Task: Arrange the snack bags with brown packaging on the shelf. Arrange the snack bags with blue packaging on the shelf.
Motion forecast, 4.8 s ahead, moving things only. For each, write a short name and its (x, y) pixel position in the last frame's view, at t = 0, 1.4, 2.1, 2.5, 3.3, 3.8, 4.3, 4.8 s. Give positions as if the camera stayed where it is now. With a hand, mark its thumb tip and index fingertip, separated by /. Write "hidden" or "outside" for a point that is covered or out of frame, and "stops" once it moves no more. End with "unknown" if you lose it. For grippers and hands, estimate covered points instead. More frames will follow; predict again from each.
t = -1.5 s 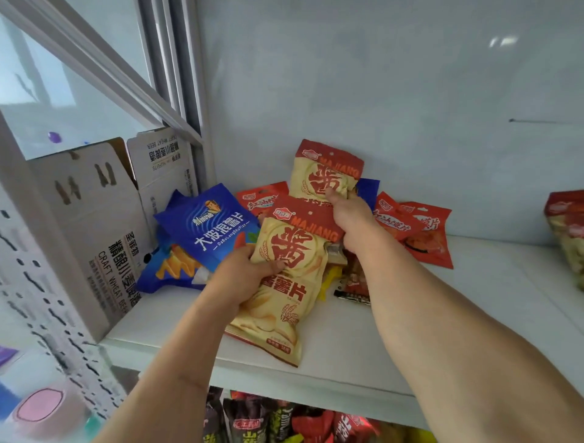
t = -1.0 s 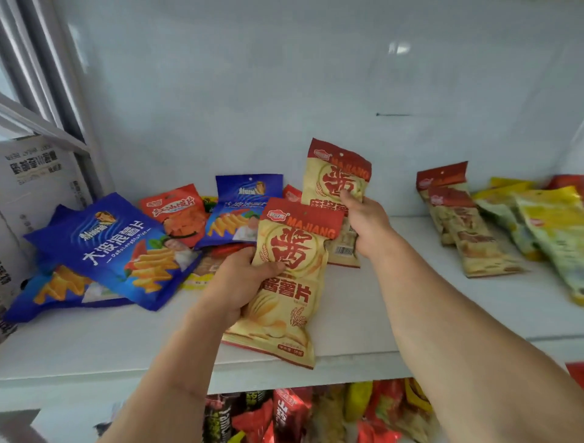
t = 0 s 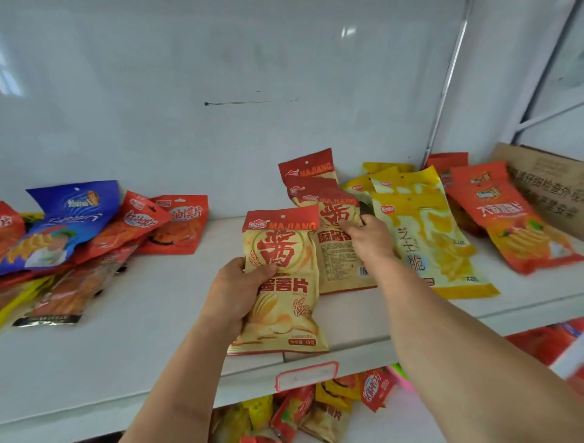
tan and brown chip bag: (278, 281) (343, 255) (340, 250) stops
tan and brown chip bag: (339, 241) (319, 194) stops
blue wavy chip bag: (59, 227) (59, 227) (59, 227) (59, 227) (46, 227) outside outside outside
left hand: (279, 265)/(272, 265) (337, 242)/(317, 245) (259, 255)/(245, 250) (136, 269)/(129, 263) outside outside outside outside
right hand: (337, 218)/(344, 227) (340, 207)/(347, 214) (286, 208)/(285, 205) (168, 242)/(174, 249) (58, 215)/(103, 217) (7, 262)/(50, 235) outside/(6, 255) outside

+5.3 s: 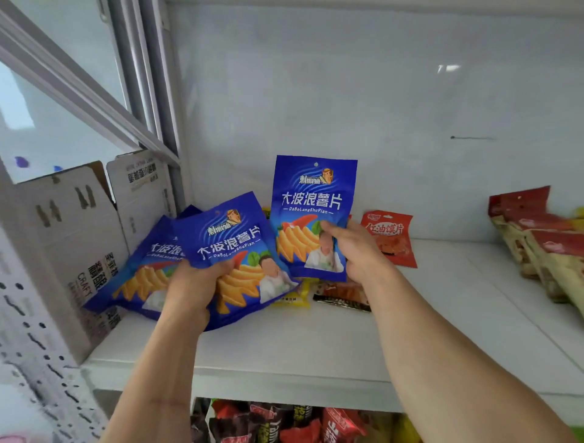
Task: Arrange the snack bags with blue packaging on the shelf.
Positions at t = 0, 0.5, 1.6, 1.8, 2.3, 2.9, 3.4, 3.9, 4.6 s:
blue wavy chip bag: (312, 217) (427, 223) (456, 228) (458, 225) (446, 214) stops
blue wavy chip bag: (235, 258) (369, 255) (465, 261) (470, 260) (469, 260) (466, 259) (476, 262) (454, 245) (454, 245)
blue wavy chip bag: (144, 272) (144, 272) (144, 272) (144, 272) (144, 272) (144, 272) (144, 272) (144, 272) (170, 273)
left hand: (237, 256)/(218, 252) (366, 256)/(353, 239) (455, 260)/(444, 249) (458, 259)/(450, 248) (469, 254)/(438, 239) (464, 253)/(432, 237) (420, 250)/(409, 248) (302, 254)/(301, 253) (178, 252)/(143, 240)
right hand: (324, 224)/(324, 238) (439, 219)/(441, 227) (472, 232)/(471, 237) (499, 221)/(486, 236) (463, 226)/(464, 233) (460, 225)/(476, 225) (433, 230)/(436, 221) (320, 235)/(322, 235) (204, 216)/(201, 233)

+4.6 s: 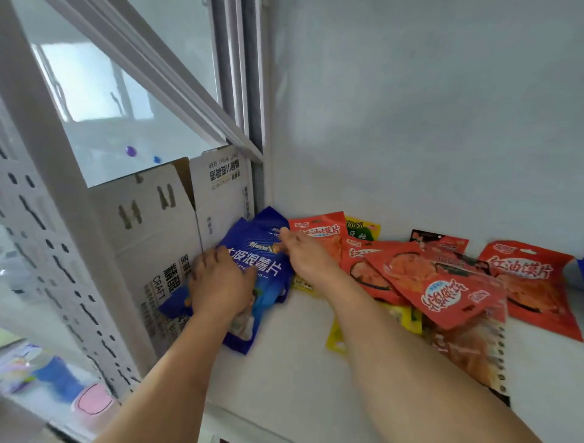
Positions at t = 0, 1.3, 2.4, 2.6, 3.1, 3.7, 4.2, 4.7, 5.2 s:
blue wavy chip bag: (242, 283) (244, 285) (277, 281) (307, 285) (441, 329) outside outside outside outside
blue wavy chip bag: (272, 227) (271, 223) (305, 193) (349, 201) (558, 291) outside outside outside outside
left hand: (252, 262)/(219, 243) (251, 271)/(213, 267) (262, 269)/(255, 256) (297, 272)/(289, 262) (446, 314)/(430, 298) outside outside outside outside
right hand: (283, 226)/(277, 243) (275, 225)/(276, 235) (312, 196)/(313, 209) (360, 208)/(359, 218) outside outside outside outside outside

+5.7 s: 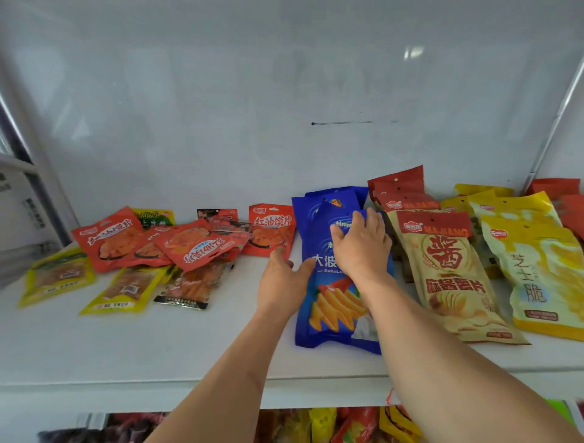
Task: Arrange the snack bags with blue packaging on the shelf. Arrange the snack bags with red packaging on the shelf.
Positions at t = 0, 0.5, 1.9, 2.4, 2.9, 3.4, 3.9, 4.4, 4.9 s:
blue wavy chip bag: (342, 288) (359, 287) stops
red snack bag: (270, 230) (267, 227) (249, 234) (248, 237) (251, 235) (262, 227) (268, 225) (265, 216) (265, 216)
red snack bag: (201, 244) (201, 244) (188, 249) (189, 255) (185, 257) (189, 239) (218, 239) (255, 253) (261, 257)
left hand: (311, 255)/(286, 249) (247, 249)/(252, 251) (185, 235)/(174, 232) (193, 248)/(180, 231) (195, 246)/(178, 232) (188, 223)/(179, 227) (214, 226)/(209, 221) (248, 239)/(241, 227) (254, 242)/(242, 232)
right hand: (337, 223)/(359, 207) (259, 218)/(269, 225) (249, 227)/(265, 226) (248, 226)/(254, 233) (254, 225)/(260, 232) (265, 218)/(270, 225) (267, 218)/(268, 226) (268, 216)/(272, 224) (271, 228)/(278, 230)

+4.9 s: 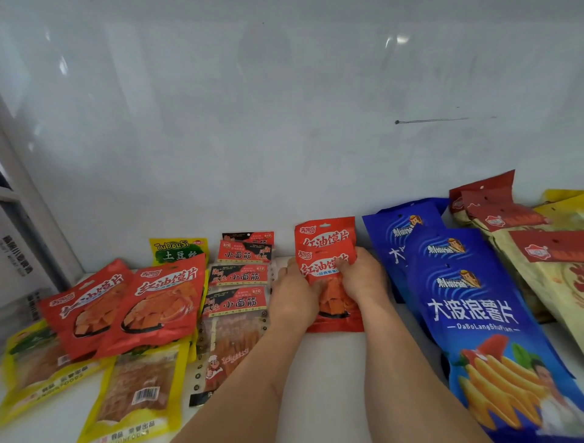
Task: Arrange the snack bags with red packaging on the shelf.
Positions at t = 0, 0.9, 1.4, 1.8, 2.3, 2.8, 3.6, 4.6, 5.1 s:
red snack bag: (330, 292) (318, 294) stops
red snack bag: (157, 306) (157, 306) (132, 313) (145, 303) (173, 287) (178, 281) (225, 261) (339, 283) (335, 275)
red snack bag: (88, 308) (88, 308) (75, 306) (100, 303) (114, 303) (100, 296) (87, 292) (328, 379) (344, 353)
left hand: (325, 276)/(302, 262) (236, 294)/(234, 277) (93, 297)/(90, 295) (109, 293)/(53, 302) (113, 308)/(72, 275) (93, 303)/(66, 255) (81, 293)/(75, 278) (316, 362)/(286, 334) (338, 345)/(310, 322)
right hand: (337, 254)/(342, 254) (277, 257)/(281, 253) (149, 280)/(181, 279) (133, 301)/(199, 282) (167, 291)/(214, 262) (176, 286)/(199, 269) (223, 265)/(239, 256) (358, 298)/(361, 301) (368, 288)/(372, 296)

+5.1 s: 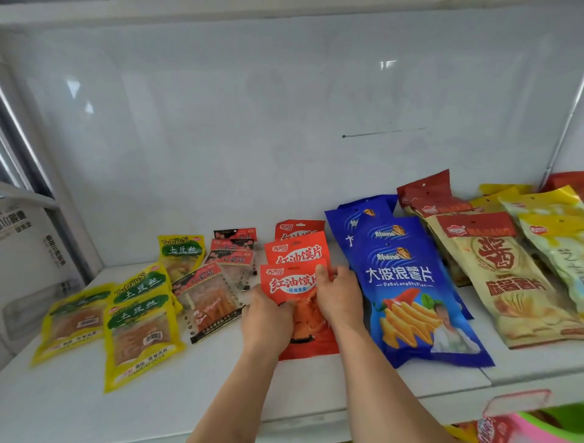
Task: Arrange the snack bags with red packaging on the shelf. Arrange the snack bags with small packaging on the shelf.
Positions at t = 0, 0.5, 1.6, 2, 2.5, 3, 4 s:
small clear spicy strip packet with red and black top: (209, 301) (209, 301) (206, 300) (211, 298) (222, 299) (225, 307) (231, 314)
small clear spicy strip packet with red and black top: (233, 265) (233, 265) (233, 265) (233, 265) (233, 265) (216, 257) (225, 268)
small yellow and green snack packet: (141, 338) (141, 338) (122, 334) (91, 326) (98, 326) stops
left hand: (294, 302)/(275, 288) (298, 295)/(263, 274) (197, 285)/(184, 275) (196, 290)/(175, 275) (201, 289)/(204, 257) (207, 286)/(216, 273) (228, 299)/(214, 284)
right hand: (319, 262)/(327, 270) (314, 270)/(332, 270) (212, 254)/(235, 244) (216, 256)/(250, 251) (233, 252)/(252, 254) (233, 258)/(246, 263) (222, 257)/(239, 248)

